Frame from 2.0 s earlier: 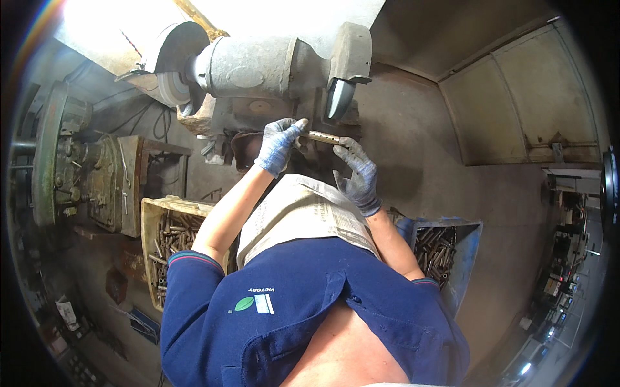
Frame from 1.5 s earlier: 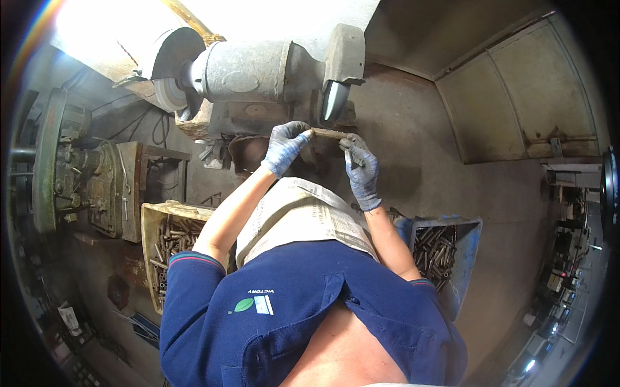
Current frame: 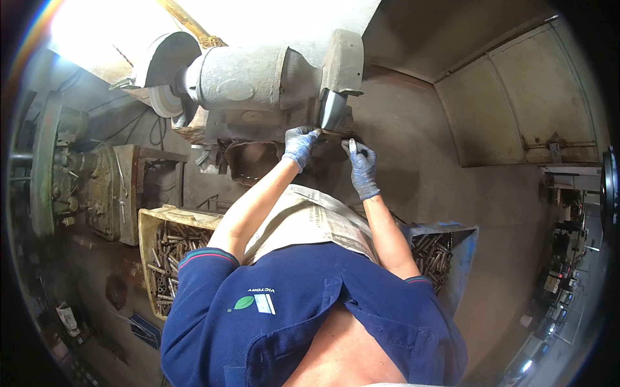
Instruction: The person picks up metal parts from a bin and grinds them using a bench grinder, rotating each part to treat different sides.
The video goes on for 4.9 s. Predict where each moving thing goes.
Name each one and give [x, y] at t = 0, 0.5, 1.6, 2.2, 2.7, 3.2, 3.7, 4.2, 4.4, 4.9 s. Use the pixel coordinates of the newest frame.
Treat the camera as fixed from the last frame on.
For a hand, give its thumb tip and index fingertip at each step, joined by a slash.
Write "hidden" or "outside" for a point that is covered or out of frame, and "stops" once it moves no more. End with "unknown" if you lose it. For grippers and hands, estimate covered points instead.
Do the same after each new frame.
perforated metal tube: [332, 134] [319, 130] [323, 146] [372, 203] hidden hidden hidden hidden hidden hidden
left hand: [319, 130]/[320, 132] [306, 127]/[307, 129] [302, 148]/[305, 143] [345, 204]/[340, 204] [316, 198]/[314, 198] [176, 244]/[177, 242] [189, 282]/[186, 275] [194, 270]/[193, 262] [193, 271]/[194, 266] [173, 218]/[174, 221]
right hand: [349, 143]/[344, 142] [335, 140]/[330, 141] [338, 176]/[339, 158] [409, 209]/[390, 200] [439, 263]/[441, 259] [341, 185]/[338, 180] [336, 180]/[333, 178] [330, 179]/[328, 178] [330, 179]/[328, 179] [296, 192]/[288, 187]

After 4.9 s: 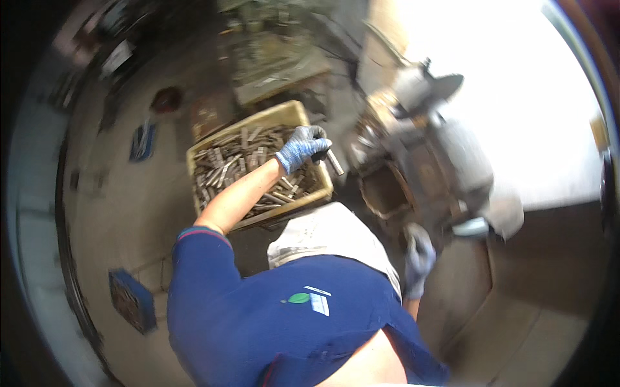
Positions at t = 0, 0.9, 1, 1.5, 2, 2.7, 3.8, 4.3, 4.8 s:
perforated metal tube: [332, 160] [437, 236] [437, 236] [441, 238] [445, 238] [441, 223] [439, 221] [444, 243] [442, 242]
left hand: [329, 144]/[325, 147] [429, 223]/[430, 222] [431, 223]/[432, 223] [432, 225]/[433, 223] [439, 226]/[441, 226] [438, 215]/[439, 215] [433, 210]/[434, 209] [437, 225]/[437, 228] [439, 224]/[434, 227]
right hand: [410, 238]/[410, 231] [427, 253]/[438, 248] [429, 254]/[439, 249] [437, 256]/[443, 251] [443, 255]/[445, 251] [440, 241]/[441, 237] [434, 240]/[441, 234] [427, 267]/[442, 259] [431, 263]/[441, 256]

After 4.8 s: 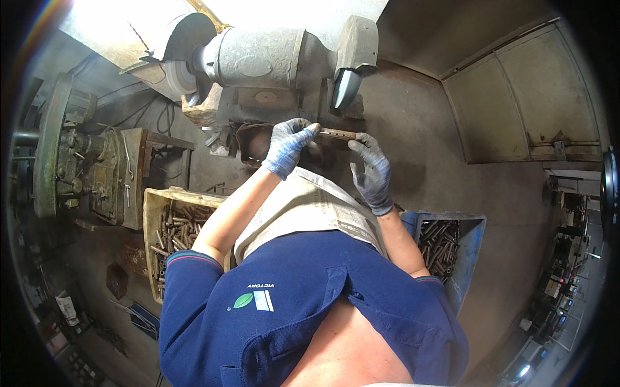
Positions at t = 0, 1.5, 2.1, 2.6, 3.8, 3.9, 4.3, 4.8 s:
perforated metal tube: [336, 134] [350, 118] [329, 113] [338, 114] [340, 122] [340, 120] [344, 116] [323, 110]
left hand: [317, 125]/[316, 132] [335, 116]/[337, 114] [319, 111]/[320, 111] [325, 112]/[326, 113] [319, 124]/[320, 119] [322, 121]/[325, 119] [330, 110]/[332, 111] [309, 109]/[311, 108]
right hand: [348, 160]/[350, 143] [367, 130]/[363, 125] [348, 124]/[344, 121] [355, 123]/[350, 125] [354, 143]/[355, 129] [355, 138]/[355, 128] [360, 127]/[355, 123] [339, 125]/[338, 117]

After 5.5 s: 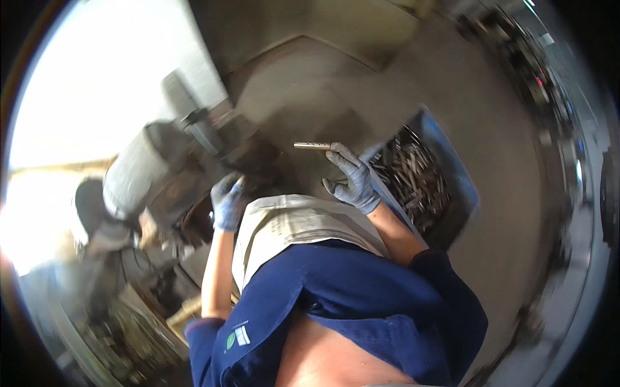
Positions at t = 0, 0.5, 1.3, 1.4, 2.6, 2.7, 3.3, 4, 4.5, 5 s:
perforated metal tube: hidden hidden hidden hidden [232, 240] [242, 222] [270, 175] [268, 144] [256, 151] [269, 140]
left hand: [246, 181]/[248, 181] [264, 214]/[265, 212] [241, 344]/[241, 345] [242, 342]/[243, 344] [235, 257]/[226, 252] [245, 236]/[237, 232] [258, 189]/[254, 183] [256, 151]/[258, 149] [247, 157]/[249, 156] [258, 147]/[262, 149]
right hand: [329, 181]/[334, 155] [359, 177]/[365, 167] [293, 189]/[289, 187] [294, 188]/[289, 187] [264, 227]/[247, 220] [265, 221]/[251, 212] [291, 175]/[283, 173] [291, 146]/[284, 142] [278, 148]/[273, 147] [287, 136]/[291, 145]

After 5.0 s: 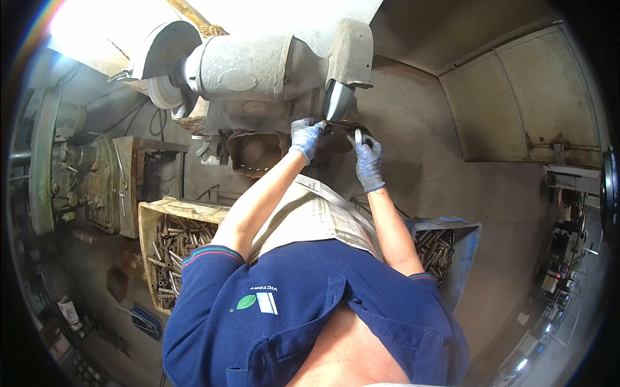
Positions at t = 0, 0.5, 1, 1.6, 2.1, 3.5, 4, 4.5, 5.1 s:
perforated metal tube: [339, 124] [316, 120] [327, 139] [335, 131] [324, 122] [338, 127] [316, 121] [334, 124] [321, 127]
left hand: [326, 121]/[327, 125] [302, 118]/[303, 119] [303, 142]/[306, 136] [318, 129]/[321, 130] [310, 117]/[312, 118] [324, 124]/[327, 124] [304, 119]/[306, 119] [320, 120]/[321, 122] [304, 126]/[306, 123]
right hand: [356, 133]/[353, 142] [335, 131]/[330, 130] [345, 170]/[344, 153] [350, 148]/[350, 139] [341, 134]/[337, 129] [354, 142]/[353, 136] [332, 135]/[332, 130] [350, 137]/[345, 135] [339, 149]/[336, 137]

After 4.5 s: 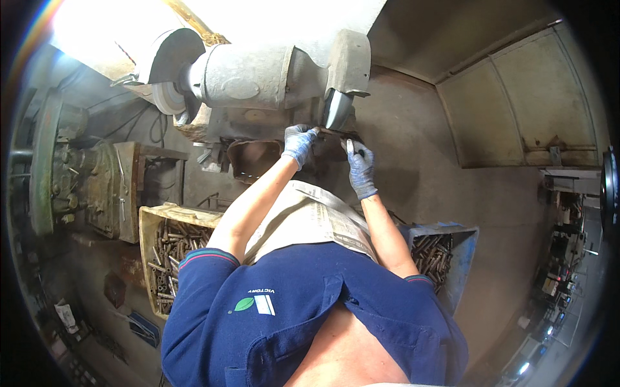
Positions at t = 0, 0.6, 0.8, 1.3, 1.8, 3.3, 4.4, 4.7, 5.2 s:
perforated metal tube: [332, 133] [320, 135] [339, 149] [382, 180] [411, 202] hidden hidden hidden hidden
perforated metal tube: hidden hidden hidden hidden hidden hidden [243, 207] [273, 190] [310, 161]
left hand: [319, 129]/[320, 130] [304, 134]/[305, 131] [316, 150]/[318, 143] [360, 174]/[364, 168] [357, 182]/[358, 176] [184, 258]/[180, 257] [237, 191]/[242, 195] [273, 171]/[274, 182] [289, 165]/[291, 162]
right hand: [348, 144]/[343, 143] [338, 156]/[335, 144] [350, 181]/[355, 161] [381, 212]/[394, 195] [400, 233]/[420, 220] [342, 174]/[339, 170] [264, 211]/[253, 200] [282, 200]/[277, 193] [327, 180]/[325, 169]

